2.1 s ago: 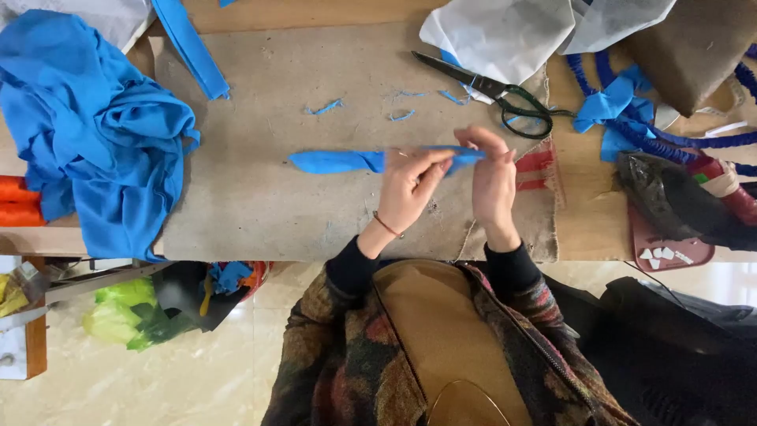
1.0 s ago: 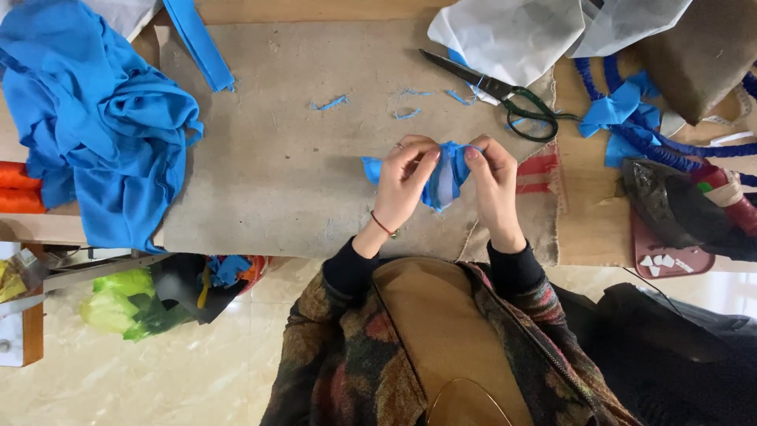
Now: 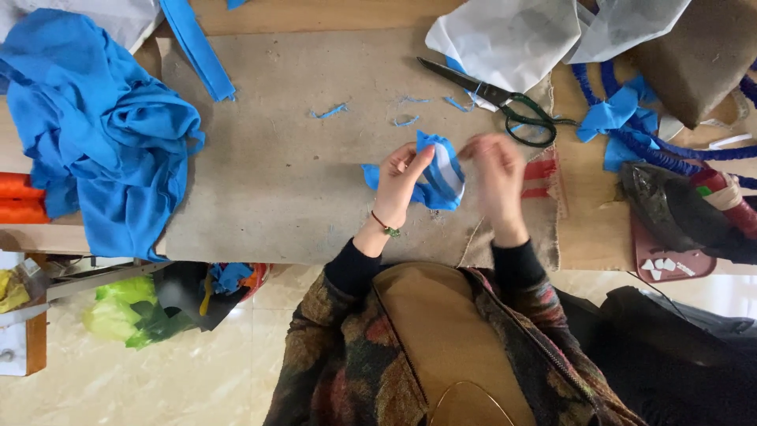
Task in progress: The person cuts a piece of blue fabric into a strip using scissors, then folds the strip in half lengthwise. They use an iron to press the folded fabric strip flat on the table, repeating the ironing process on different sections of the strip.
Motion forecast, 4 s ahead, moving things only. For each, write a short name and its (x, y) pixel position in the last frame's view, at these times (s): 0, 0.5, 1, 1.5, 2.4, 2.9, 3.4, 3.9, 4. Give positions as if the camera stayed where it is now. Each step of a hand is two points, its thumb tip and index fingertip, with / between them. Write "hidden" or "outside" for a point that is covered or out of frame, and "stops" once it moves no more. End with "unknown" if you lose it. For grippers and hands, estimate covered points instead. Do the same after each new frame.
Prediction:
blue fabric strip with white lining: (439, 181) (433, 180) (429, 185) (452, 205) (430, 174) stops
large scissors with dark green handles: (496, 95) (493, 95) (485, 115) (577, 155) (503, 169) (465, 197) (464, 195) stops
left hand: (429, 150)/(432, 156) (425, 148)/(422, 139) (420, 144)/(414, 151) (465, 184)/(465, 177) (438, 155)/(433, 154) (431, 150)/(428, 159) (431, 146)/(423, 159) (420, 135)/(419, 149) (420, 135)/(418, 149)
right hand: (477, 140)/(470, 145) (528, 137)/(532, 104) (509, 157)/(524, 137) (516, 176)/(533, 155) (505, 202)/(485, 169) (488, 231)/(460, 191) (479, 236)/(462, 188) stops

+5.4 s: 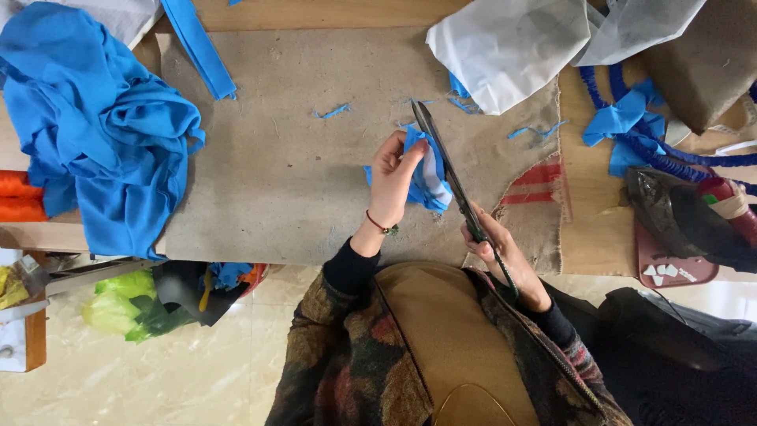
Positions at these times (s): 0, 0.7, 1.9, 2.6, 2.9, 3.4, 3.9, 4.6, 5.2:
blue fabric strip with white lining: (428, 182) (427, 184) (424, 186) (285, 137) (266, 119) (311, 140) (372, 167) (375, 170) (412, 170)
large scissors with dark green handles: (465, 205) (466, 207) (470, 211) (498, 199) (478, 201) (483, 191) (480, 146) (494, 135) (493, 145)
left hand: (422, 141)/(417, 157) (420, 141)/(417, 162) (422, 145)/(421, 162) (197, 137)/(155, 152) (337, 123)/(341, 111) (386, 147)/(388, 154) (443, 197)/(436, 184) (439, 184)/(439, 176) (449, 182)/(443, 160)
right hand: (483, 247)/(462, 200) (484, 251)/(463, 228) (487, 247)/(467, 228) (513, 228)/(490, 199) (496, 230)/(474, 203) (470, 220)/(468, 211) (456, 166)/(464, 158) (470, 160)/(464, 155) (455, 171)/(469, 158)

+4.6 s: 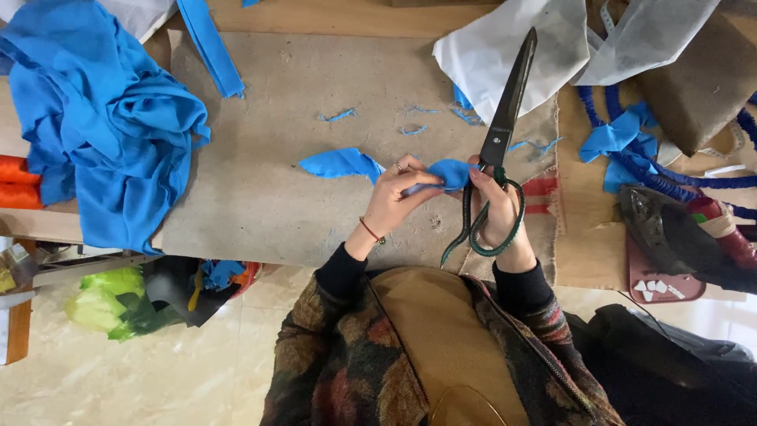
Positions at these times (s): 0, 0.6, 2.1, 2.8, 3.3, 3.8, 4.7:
blue fabric strip with white lining: (378, 173) (415, 175) (406, 157) stops
large scissors with dark green handles: (496, 144) (494, 154) (474, 208) (476, 211) (476, 215) (479, 216) (485, 215)
left hand: (440, 190)/(441, 182) (451, 188)/(445, 166) (428, 158)/(427, 150) (429, 160)/(424, 149) (427, 163)/(424, 155) (429, 165)/(423, 160) (435, 171)/(424, 169)
right hand: (472, 167)/(465, 163) (457, 178)/(470, 166) (499, 251)/(465, 213) (502, 252)/(467, 215) (501, 257)/(468, 221) (501, 257)/(470, 226) (509, 259)/(483, 217)

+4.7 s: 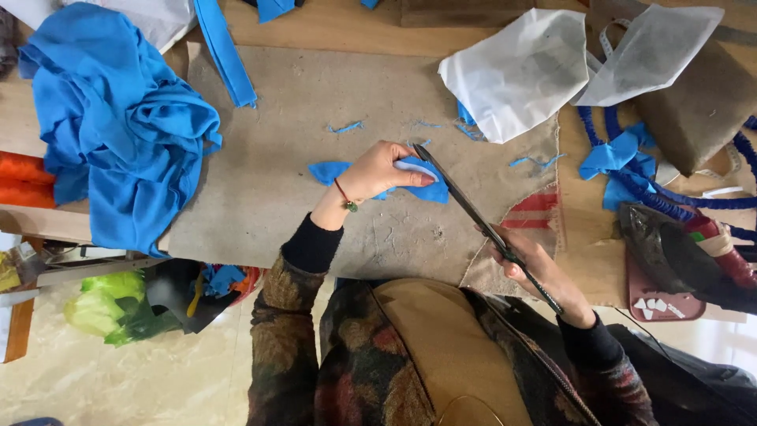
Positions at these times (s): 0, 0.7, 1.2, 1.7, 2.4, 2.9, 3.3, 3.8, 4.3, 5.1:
blue fabric strip with white lining: (412, 172) (410, 172) (409, 173) (410, 171) (410, 162) (410, 163) (321, 164) (278, 213) stops
large scissors with dark green handles: (485, 227) (490, 230) (495, 231) (498, 229) (487, 219) (491, 221) (500, 159) (516, 105) stops
left hand: (437, 183)/(426, 181) (436, 188)/(417, 182) (428, 188)/(422, 178) (423, 181)/(418, 172) (434, 164)/(433, 159) (433, 168)/(432, 160) (311, 134)/(298, 124) (190, 235)/(211, 236) (239, 233)/(210, 229) (228, 229)/(207, 225)
right hand: (507, 270)/(483, 229) (505, 269)/(488, 242) (503, 271)/(503, 255) (502, 269)/(510, 259) (508, 265)/(485, 223) (508, 258)/(482, 238) (498, 176)/(504, 158) (507, 132)/(521, 111) (423, 147)/(433, 136) (358, 112)/(356, 115)

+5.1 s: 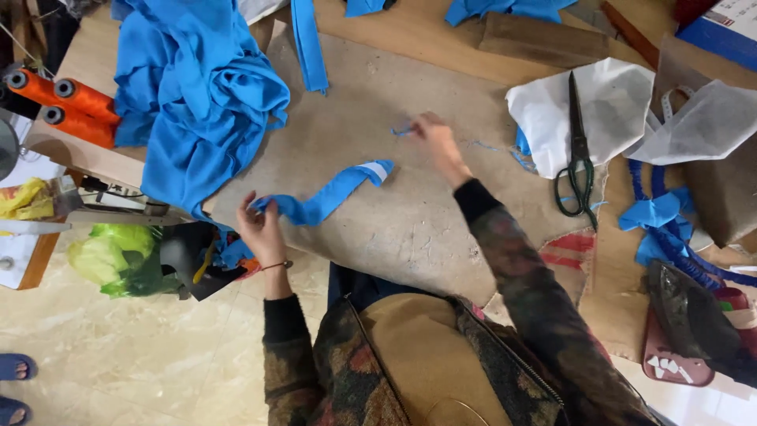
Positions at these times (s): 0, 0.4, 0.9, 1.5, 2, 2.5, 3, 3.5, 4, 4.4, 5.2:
blue fabric strip with white lining: (325, 201) (372, 180) (452, 195) (460, 196) (455, 190) (459, 197) (419, 178) (410, 178) (431, 188) (446, 205) (448, 215)
thin blue fabric scrap: (405, 130) (480, 98) stops
left hand: (271, 204)/(252, 195) (366, 181)/(353, 169) (445, 184)/(447, 177) (456, 189)/(456, 196) (461, 194)/(457, 185) (466, 179)/(459, 177) (345, 132)/(339, 135) (443, 205)/(456, 193) (504, 208)/(498, 191) (498, 204)/(501, 201) (509, 196)/(506, 204)
right hand: (418, 118)/(413, 121) (452, 137)/(461, 114) (470, 193)/(468, 190) (483, 163)/(483, 182) (469, 190)/(470, 171) (467, 193)/(471, 172) (504, 225)/(504, 212) (491, 228)/(502, 198) (509, 200)/(505, 203) (529, 204)/(526, 203) (528, 207)/(522, 212)

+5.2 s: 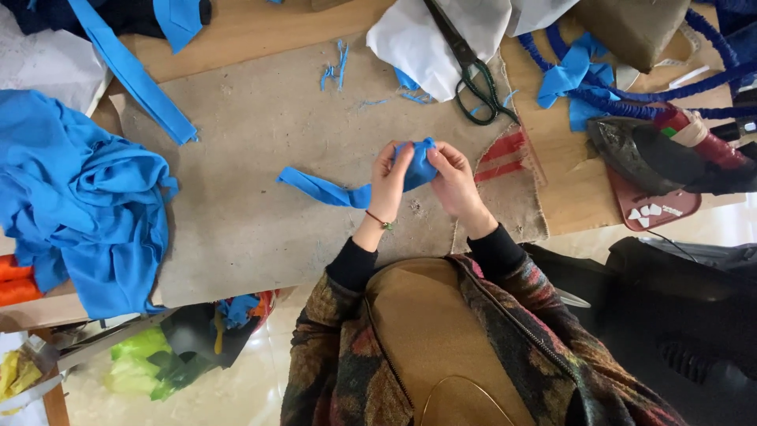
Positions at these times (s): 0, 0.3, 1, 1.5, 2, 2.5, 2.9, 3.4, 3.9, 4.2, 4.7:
blue fabric strip with white lining: (364, 194) (362, 193) (361, 194) (359, 191) (362, 195) (394, 166) (402, 168) (358, 168) (347, 175) (349, 167) (344, 169)
left hand: (409, 146)/(413, 152) (411, 141)/(413, 151) (426, 154)/(420, 153) (428, 156)/(427, 157) (293, 180)/(288, 160) (313, 174)/(301, 169) (318, 184)/(319, 175) (261, 192)/(266, 187) (243, 190)/(254, 190) (333, 168)/(328, 146) (396, 161)/(398, 159)
right hand: (430, 147)/(427, 155) (428, 150)/(426, 157) (426, 153)/(437, 142) (476, 155)/(436, 128) (430, 211)/(412, 190) (440, 158)/(440, 136) (476, 158)/(480, 141) (454, 143)/(446, 135) (451, 163)/(440, 157) (443, 154)/(435, 150) (443, 150)/(444, 154)

